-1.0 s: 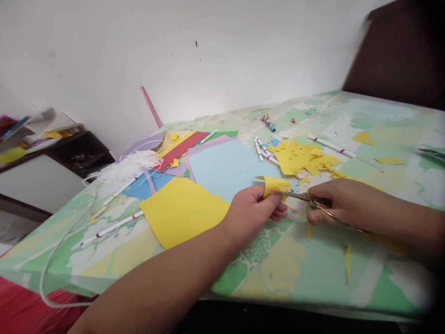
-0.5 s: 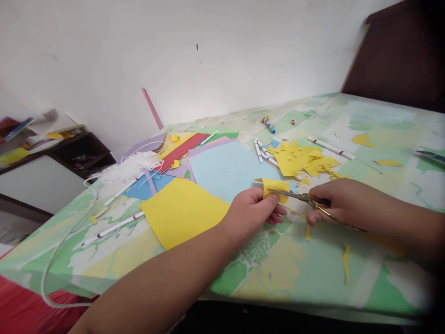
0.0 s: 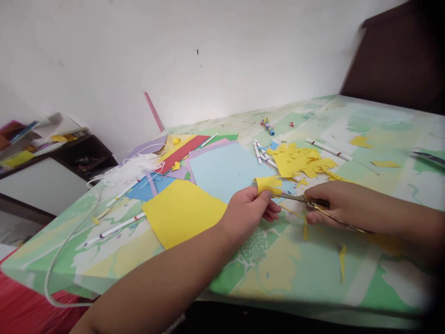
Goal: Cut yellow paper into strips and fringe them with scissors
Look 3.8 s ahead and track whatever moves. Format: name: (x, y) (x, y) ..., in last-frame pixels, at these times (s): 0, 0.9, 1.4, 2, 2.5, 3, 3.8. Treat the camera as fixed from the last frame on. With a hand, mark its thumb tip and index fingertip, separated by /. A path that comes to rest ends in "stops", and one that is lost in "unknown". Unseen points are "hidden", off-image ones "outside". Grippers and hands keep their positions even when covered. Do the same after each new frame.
small fringed yellow paper strip: (268, 185) (277, 188) (277, 189) (276, 189) (273, 189) (272, 186) (269, 185)
left hand: (272, 192)/(276, 205) (281, 197)/(283, 212) (285, 200)/(284, 213) (283, 200)/(282, 214) (279, 197)/(278, 209) (277, 196)/(280, 203) (276, 198)/(278, 204)

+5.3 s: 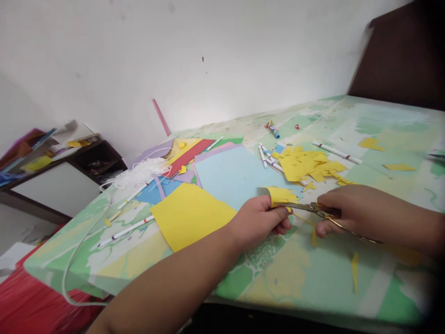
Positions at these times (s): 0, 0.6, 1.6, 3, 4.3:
gold-handled metal scissors: (316, 209) (317, 210) (316, 201) (317, 201) (376, 141)
small fringed yellow paper strip: (281, 196) (278, 195) (267, 191) (268, 189) (284, 204)
left hand: (292, 211)/(289, 217) (294, 214)/(290, 220) (275, 197)/(276, 199) (280, 204)/(281, 199) (261, 199)/(264, 194)
right hand: (310, 229)/(334, 224) (314, 228)/(335, 223) (313, 218)/(336, 215) (315, 214)/(337, 210) (363, 143)/(368, 163)

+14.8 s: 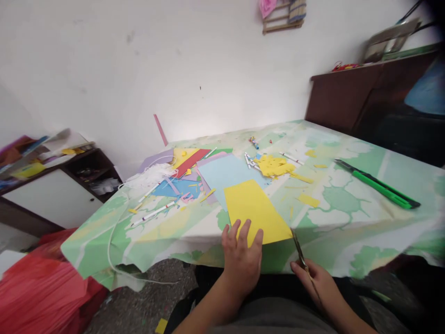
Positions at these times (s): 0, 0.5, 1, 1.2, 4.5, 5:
gold-handled metal scissors: (303, 262) (324, 273) (331, 288) (342, 291) hidden (253, 139)
large yellow paper sheet: (254, 212) (255, 216) (255, 216) (254, 214) (208, 146) (219, 143)
left hand: (258, 243)/(263, 233) (266, 258)/(270, 273) (242, 235)/(241, 232) (233, 218)/(228, 218) (175, 155)/(189, 152) (204, 116)/(214, 97)
right hand: (290, 262)/(293, 274) (309, 276)/(320, 299) (316, 289)/(334, 315) (326, 288)/(336, 315) unknown

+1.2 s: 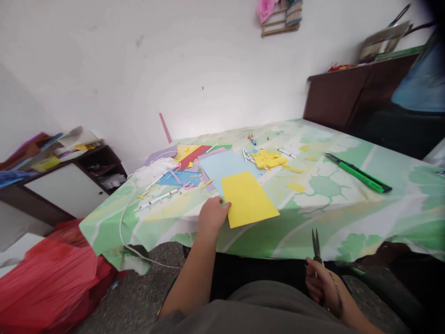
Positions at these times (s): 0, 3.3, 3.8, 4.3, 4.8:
gold-handled metal scissors: (318, 258) hidden (245, 130) (255, 145) (262, 158)
large yellow paper sheet: (248, 199) (206, 133) (216, 133) (240, 136) (232, 117)
left hand: (228, 201)/(224, 202) (179, 139)/(190, 137) (203, 108)/(210, 93) (231, 134)/(235, 137) (228, 119)/(228, 121)

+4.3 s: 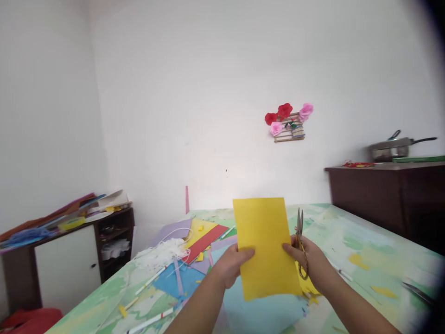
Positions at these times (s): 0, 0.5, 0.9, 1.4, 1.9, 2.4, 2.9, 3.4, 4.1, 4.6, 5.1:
gold-handled metal scissors: (287, 267) (302, 290) (280, 280) (287, 278) (277, 286) (330, 323) outside hidden hidden hidden outside
large yellow paper sheet: (266, 247) (254, 217) (267, 211) (270, 218) (269, 234) (257, 270) outside outside outside outside outside
left hand: (255, 247)/(259, 245) (250, 224)/(251, 222) (258, 218)/(258, 217) (268, 235)/(267, 228) (261, 243)/(261, 238) (277, 294)/(272, 288) outside outside outside outside outside

